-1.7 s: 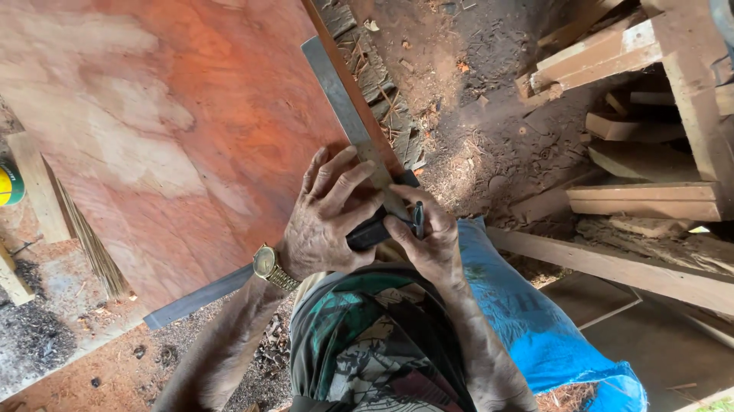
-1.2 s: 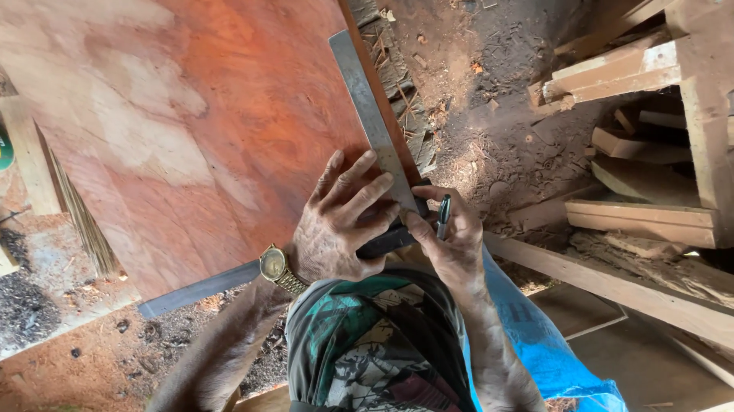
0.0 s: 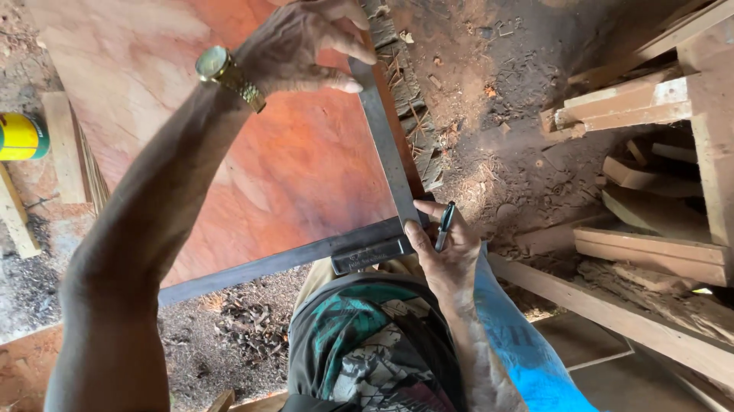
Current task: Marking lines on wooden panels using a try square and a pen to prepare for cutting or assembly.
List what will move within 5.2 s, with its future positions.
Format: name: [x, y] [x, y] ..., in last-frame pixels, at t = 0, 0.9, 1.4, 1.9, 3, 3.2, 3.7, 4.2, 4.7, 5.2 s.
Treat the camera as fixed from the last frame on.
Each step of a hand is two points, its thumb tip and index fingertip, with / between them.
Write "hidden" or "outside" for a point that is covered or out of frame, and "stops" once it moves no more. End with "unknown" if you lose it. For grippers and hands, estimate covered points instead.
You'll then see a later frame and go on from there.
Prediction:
metal try square with black handle: [388, 154] [388, 153] [387, 152] [391, 157] [392, 157] [390, 162] [391, 170] [391, 166] stops
black and silver pen: [444, 225] [441, 227] [441, 228] [440, 226] [443, 222] [517, 239] [456, 272] [455, 267] [451, 252] [471, 278]
left hand: [358, 98]/[372, 58] [355, 97]/[367, 63] [357, 96]/[368, 65] [355, 101]/[348, 88] [404, 208]/[362, 74] [396, 207]/[360, 78] [393, 207]/[363, 87] [394, 205]/[363, 86] [393, 205]/[365, 94] [391, 205]/[359, 88]
right hand: [408, 225]/[419, 205] [407, 226]/[416, 208] [407, 225]/[415, 207] [406, 224]/[416, 208] [406, 218]/[420, 198] [488, 231]/[483, 240] [445, 244]/[437, 232] [438, 235]/[432, 227] [435, 228]/[429, 219] [454, 250]/[442, 254]

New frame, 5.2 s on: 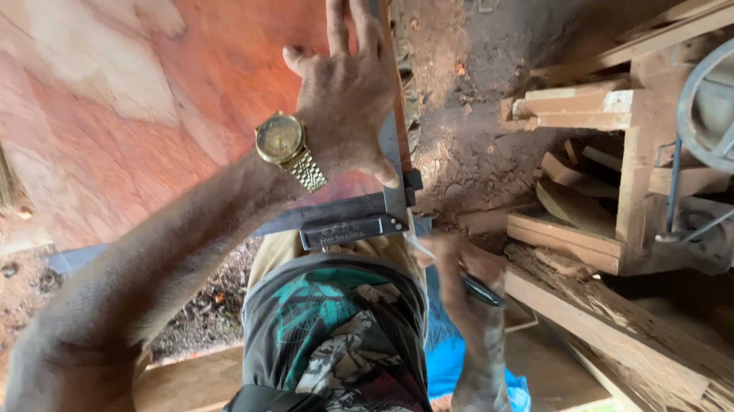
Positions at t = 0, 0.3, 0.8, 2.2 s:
metal try square with black handle: [389, 140] [385, 140] [394, 145] outside
black and silver pen: [459, 272] [399, 256] [461, 236] outside
reddish wooden panel with dark edge strips: [195, 80] [195, 80] [195, 80] [174, 21]
left hand: [384, 185]/[369, 41] [393, 195]/[371, 30] [364, 269]/[344, 212] [256, 209]/[276, 247]
right hand: [449, 243]/[429, 243] [399, 230]/[379, 236] [432, 219]/[424, 227] outside

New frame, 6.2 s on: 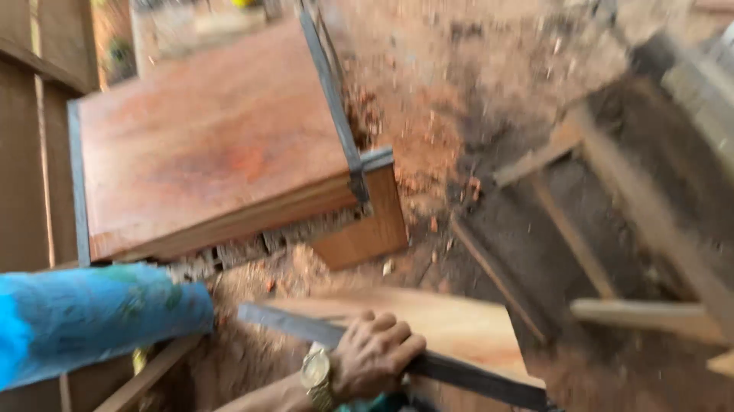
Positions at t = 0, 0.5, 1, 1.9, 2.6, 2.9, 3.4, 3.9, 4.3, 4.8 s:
metal try square with black handle: hidden hidden outside hidden [458, 43] [326, 58] [278, 42] [267, 32] [259, 29] [260, 27]
black and silver pen: hidden hidden outside hidden [522, 63] [390, 16] outside outside outside outside
reddish wooden panel with dark edge strips: [413, 332] [362, 272] [350, 263] [370, 227] [363, 178] stops
left hand: [406, 357]/[405, 343] [361, 285]/[369, 272] [369, 266]/[375, 255] [370, 239]/[352, 209] [432, 187]/[414, 165] [349, 133]/[300, 122] [336, 74]/[281, 92] [319, 34]/[289, 11] [318, 29]/[288, 5] [321, 28]/[288, 2]

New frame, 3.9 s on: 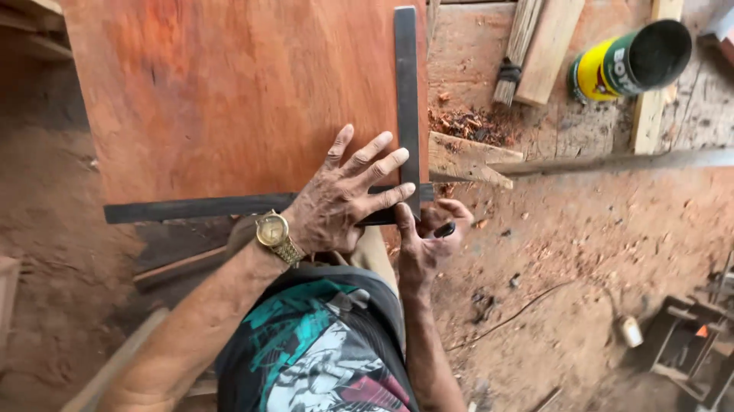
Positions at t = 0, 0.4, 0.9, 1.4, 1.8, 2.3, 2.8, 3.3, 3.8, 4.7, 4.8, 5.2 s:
metal try square with black handle: [407, 126] [417, 111] [420, 115] [421, 107] [418, 116] [418, 110] [420, 109] [419, 109] [420, 110] [290, 172] [210, 155] [64, 152]
black and silver pen: [443, 230] [466, 204] [468, 206] [472, 201] [470, 201] [471, 203] [479, 247] [473, 229] [472, 235] [279, 312] [212, 308] [16, 306]
left hand: [366, 213]/[410, 181] [372, 215]/[419, 182] [374, 219]/[424, 184] [373, 223]/[426, 184] [378, 218]/[422, 185] [374, 223]/[423, 186] [374, 231]/[421, 185] [372, 232]/[422, 186] [367, 225]/[421, 186] [223, 332]/[197, 292] [176, 351]/[128, 312] outside/[18, 296]
right hand: [406, 203]/[441, 193] [416, 193]/[433, 167] [425, 189]/[435, 166] [427, 189]/[435, 168] [426, 191]/[430, 172] [433, 194]/[437, 176] [476, 216]/[461, 207] [467, 196]/[451, 194] [465, 198]/[449, 197] [243, 270]/[255, 232] [173, 280]/[191, 224] [136, 255]/[96, 225]

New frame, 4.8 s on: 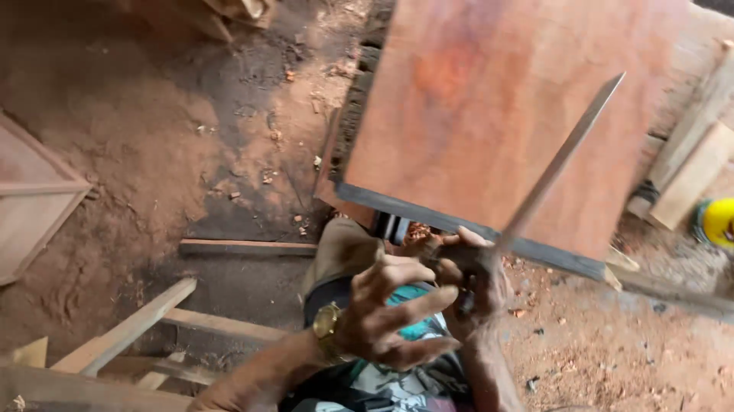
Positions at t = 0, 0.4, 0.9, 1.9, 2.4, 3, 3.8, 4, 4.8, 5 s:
metal try square with black handle: [539, 189] [357, 138] [364, 141] [361, 134] [364, 134] [366, 132] [363, 131] [363, 135] [364, 128] [365, 127]
black and silver pen: [466, 303] [295, 241] [309, 211] [319, 199] [261, 201] [355, 106] [370, 101] [367, 101] [274, 182] [264, 207]
left hand: [445, 328]/[448, 281] [269, 227]/[288, 233] [340, 201]/[325, 197] [341, 198]/[341, 181] [260, 196]/[285, 180] [375, 102]/[363, 79] [384, 95]/[376, 80] [383, 95]/[374, 76] [260, 176]/[287, 165] [262, 217]/[287, 203]
right hand: [440, 268]/[462, 230] [358, 234]/[358, 201] [361, 234]/[364, 209] [364, 234]/[346, 185] [364, 232]/[345, 192] [356, 231]/[343, 193] stops

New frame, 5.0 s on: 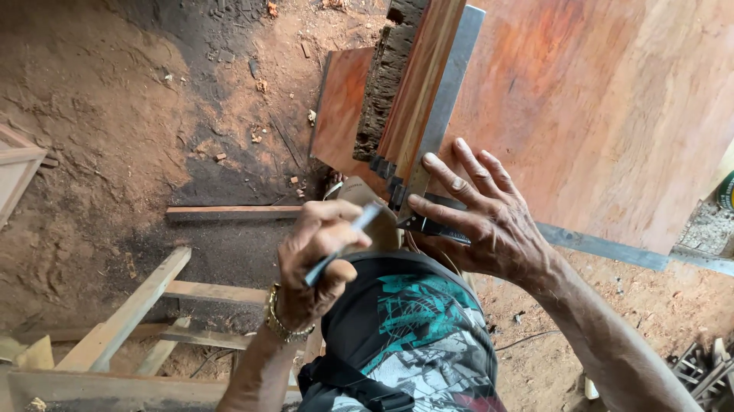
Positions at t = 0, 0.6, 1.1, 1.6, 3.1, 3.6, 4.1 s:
metal try square with black handle: [438, 120] [437, 118] [436, 116] [436, 118] [438, 139] [513, 101] [525, 82]
black and silver pen: [342, 245] [373, 259] [377, 252] [380, 251] [228, 188] hidden hidden
left hand: [351, 268]/[360, 230] [398, 259]/[393, 232] [396, 246]/[390, 229] [395, 243]/[394, 223] [243, 201]/[252, 201] [263, 324]/[260, 319] [180, 237]/[180, 243]
right hand: [422, 245]/[413, 199] [424, 243]/[411, 198] [422, 243]/[411, 198] [420, 243]/[410, 198] [442, 231]/[428, 213] [464, 176]/[513, 141] [422, 160]/[498, 154]

